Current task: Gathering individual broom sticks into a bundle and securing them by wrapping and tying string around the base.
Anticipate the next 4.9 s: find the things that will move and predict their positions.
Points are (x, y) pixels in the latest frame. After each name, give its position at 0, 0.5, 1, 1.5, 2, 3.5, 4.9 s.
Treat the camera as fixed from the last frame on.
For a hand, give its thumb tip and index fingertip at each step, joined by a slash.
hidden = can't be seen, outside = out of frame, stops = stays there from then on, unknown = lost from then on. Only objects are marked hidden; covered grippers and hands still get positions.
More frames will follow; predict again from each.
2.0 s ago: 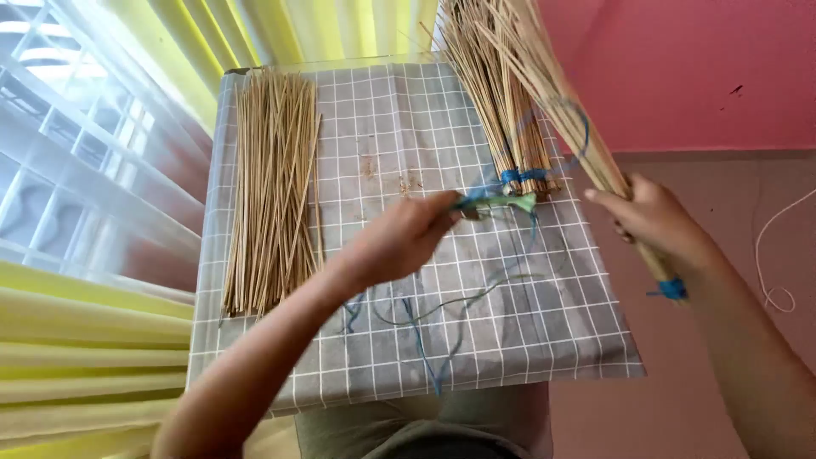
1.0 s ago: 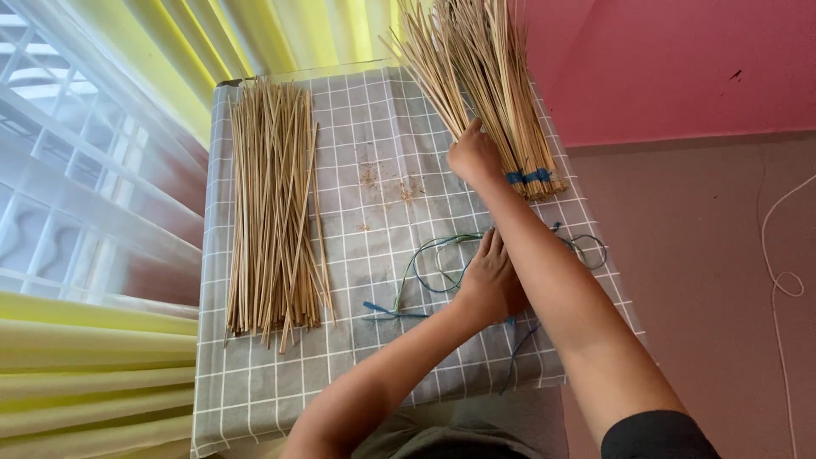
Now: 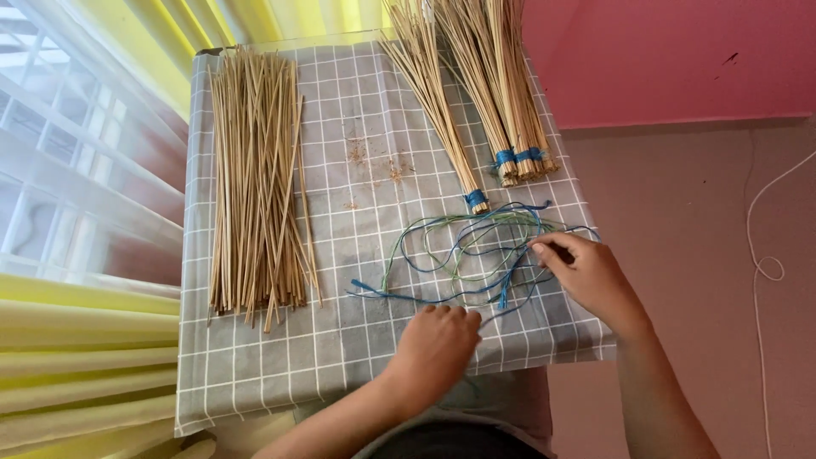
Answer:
untied bunch of broom sticks: hidden hidden hidden (356, 208) (384, 161) (398, 167) (388, 174)
left hand: (473, 339)/(464, 327) (426, 261)/(425, 242) (297, 223)/(288, 233) (321, 223)/(319, 230) (300, 235)/(284, 234) (335, 222)/(336, 224) (361, 233)/(370, 233)
right hand: (538, 252)/(534, 244) (514, 290)/(514, 269) (403, 289)/(394, 275) (373, 233)/(362, 245) (393, 245)/(377, 248) (393, 240)/(383, 252) (384, 250)/(376, 268)

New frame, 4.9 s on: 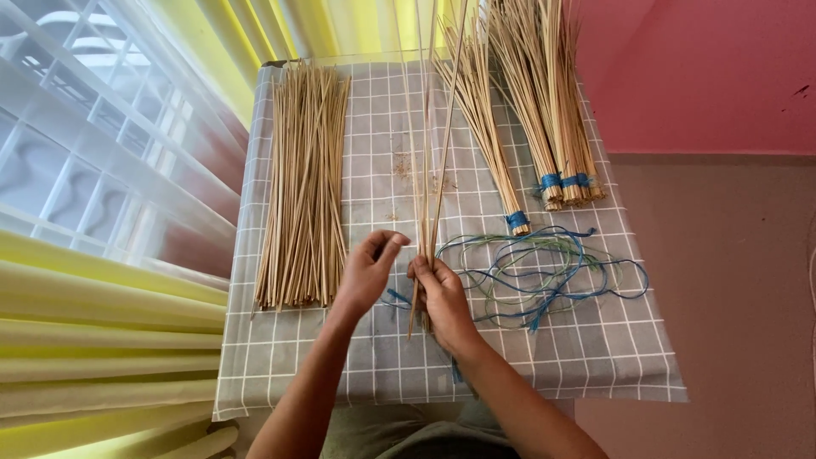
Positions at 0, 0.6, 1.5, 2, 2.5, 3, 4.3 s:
untied bunch of broom sticks: (430, 185) (454, 178) (455, 177) (442, 178) (442, 177) (443, 177) (420, 193)
left hand: (398, 239)/(406, 240) (308, 219)/(302, 228) (305, 226)/(292, 230) (380, 227)/(381, 231) (320, 223)/(310, 230) (357, 227)/(357, 231) (396, 180)/(397, 196)
right hand: (419, 257)/(409, 274) (441, 257)/(430, 274) (436, 256)/(427, 272) (424, 248)/(409, 258) (428, 259)/(422, 273) (428, 251)/(418, 264) (427, 270)/(429, 283)

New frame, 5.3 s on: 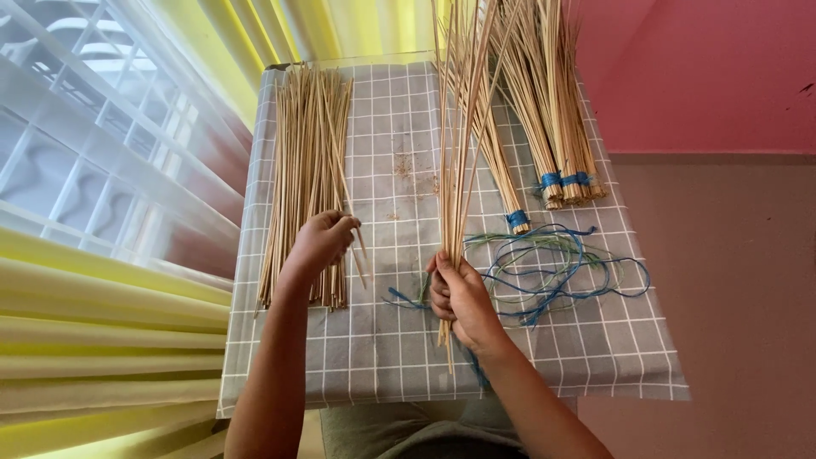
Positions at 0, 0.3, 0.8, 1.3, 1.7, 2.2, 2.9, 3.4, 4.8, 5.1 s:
stick bundle tied with blue string: (487, 130) (487, 130) (487, 130) (487, 130) (487, 130) (487, 130) (487, 130) (494, 123) (506, 121) (506, 121)
untied bunch of broom sticks: (455, 185) (419, 185) (449, 179) (445, 180) (456, 178) (454, 178) (512, 178) (634, 175) (586, 176) (495, 179)
left hand: (350, 221)/(355, 226) (407, 241)/(407, 245) (353, 240)/(342, 249) (413, 268)/(411, 280) (318, 236)/(312, 245) (321, 233)/(316, 240) (457, 186)/(467, 192) (511, 160)/(488, 143) (385, 211)/(372, 217) (334, 232)/(317, 237)
right hand: (443, 250)/(430, 268) (411, 249)/(409, 269) (432, 252)/(421, 262) (429, 249)/(420, 263) (435, 249)/(429, 260) (434, 253)/(427, 266) (483, 242)/(471, 257) (568, 253)/(551, 263) (532, 254)/(517, 261) (464, 257)/(452, 267)

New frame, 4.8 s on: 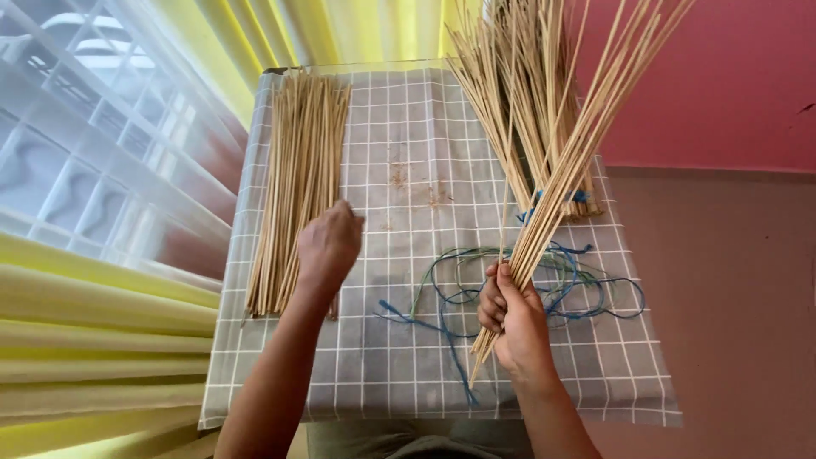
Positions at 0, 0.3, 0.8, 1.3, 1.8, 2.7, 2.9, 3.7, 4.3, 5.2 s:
untied bunch of broom sticks: (561, 185) (465, 190) (409, 196) (408, 193) (406, 182) (402, 185) (408, 184) (408, 187) (437, 184) (416, 190)
left hand: (359, 221)/(346, 227) (308, 243)/(291, 249) (306, 244)/(297, 252) (385, 277)/(389, 284) (319, 261)/(305, 264) (374, 277)/(374, 277) (320, 261)/(306, 268) (385, 283)/(379, 280) (316, 265)/(309, 273) (380, 284)/(379, 281)
right hand: (507, 266)/(491, 273) (436, 271)/(424, 282) (399, 273)/(388, 285) (382, 262)/(379, 265) (395, 265)/(391, 277) (387, 256)/(383, 267) (400, 259)/(395, 271) (396, 253)/(387, 265) (416, 259)/(408, 274) (383, 260)/(378, 264)

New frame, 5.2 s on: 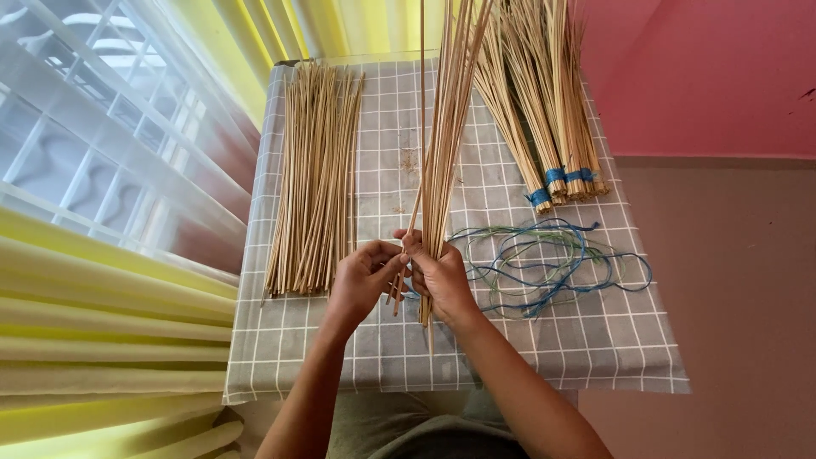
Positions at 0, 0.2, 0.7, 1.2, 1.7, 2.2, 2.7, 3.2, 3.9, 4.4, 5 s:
untied bunch of broom sticks: (441, 166) (448, 165) (446, 166) (456, 164) (450, 166) (450, 166) (453, 164) (457, 164) (463, 167) stops
left hand: (402, 258)/(401, 256) (374, 245)/(374, 254) (344, 241)/(336, 245) (337, 228)/(332, 231) (407, 249)/(403, 245) (407, 249)/(404, 247) (346, 224)/(334, 231) (345, 224)/(338, 229) (418, 244)/(418, 247) (419, 248)/(416, 249) (341, 242)/(329, 245)
right hand: (408, 231)/(402, 237) (415, 234)/(410, 242) (418, 238)/(410, 249) (423, 233)/(415, 242) (409, 229)/(408, 233) (409, 236)/(408, 237) (424, 235)/(417, 243) (427, 237)/(421, 243) (429, 231)/(423, 236) stops

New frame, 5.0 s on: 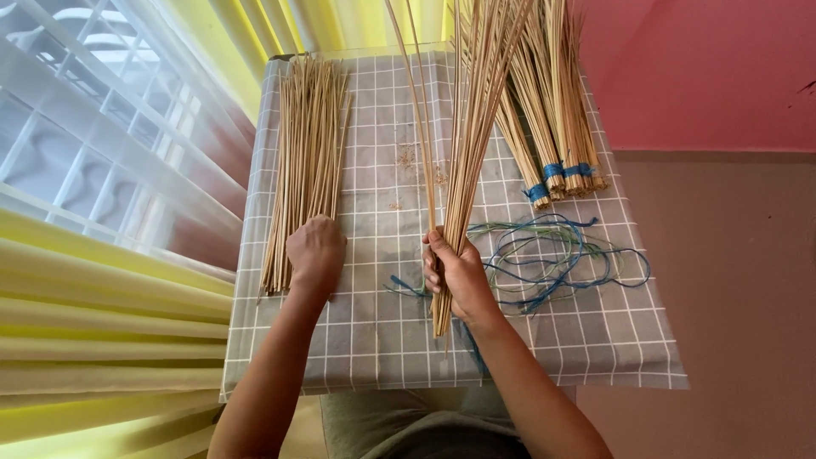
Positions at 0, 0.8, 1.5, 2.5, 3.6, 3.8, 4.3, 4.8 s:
untied bunch of broom sticks: (464, 166) (457, 167) (452, 165) (454, 166) (482, 166) (457, 168) stops
left hand: (339, 240)/(327, 244) (329, 221)/(325, 219) (401, 243)/(402, 249) (319, 229)/(314, 235) (411, 251)/(408, 246) (417, 257)/(413, 255) (328, 241)/(312, 240) (324, 206)/(302, 201)
right hand: (433, 229)/(426, 239) (426, 230)/(419, 241) (410, 225)/(411, 226) (422, 233)/(417, 241) (433, 224)/(429, 222) (421, 228)/(418, 229) (425, 227)/(415, 247) (422, 235)/(417, 249)

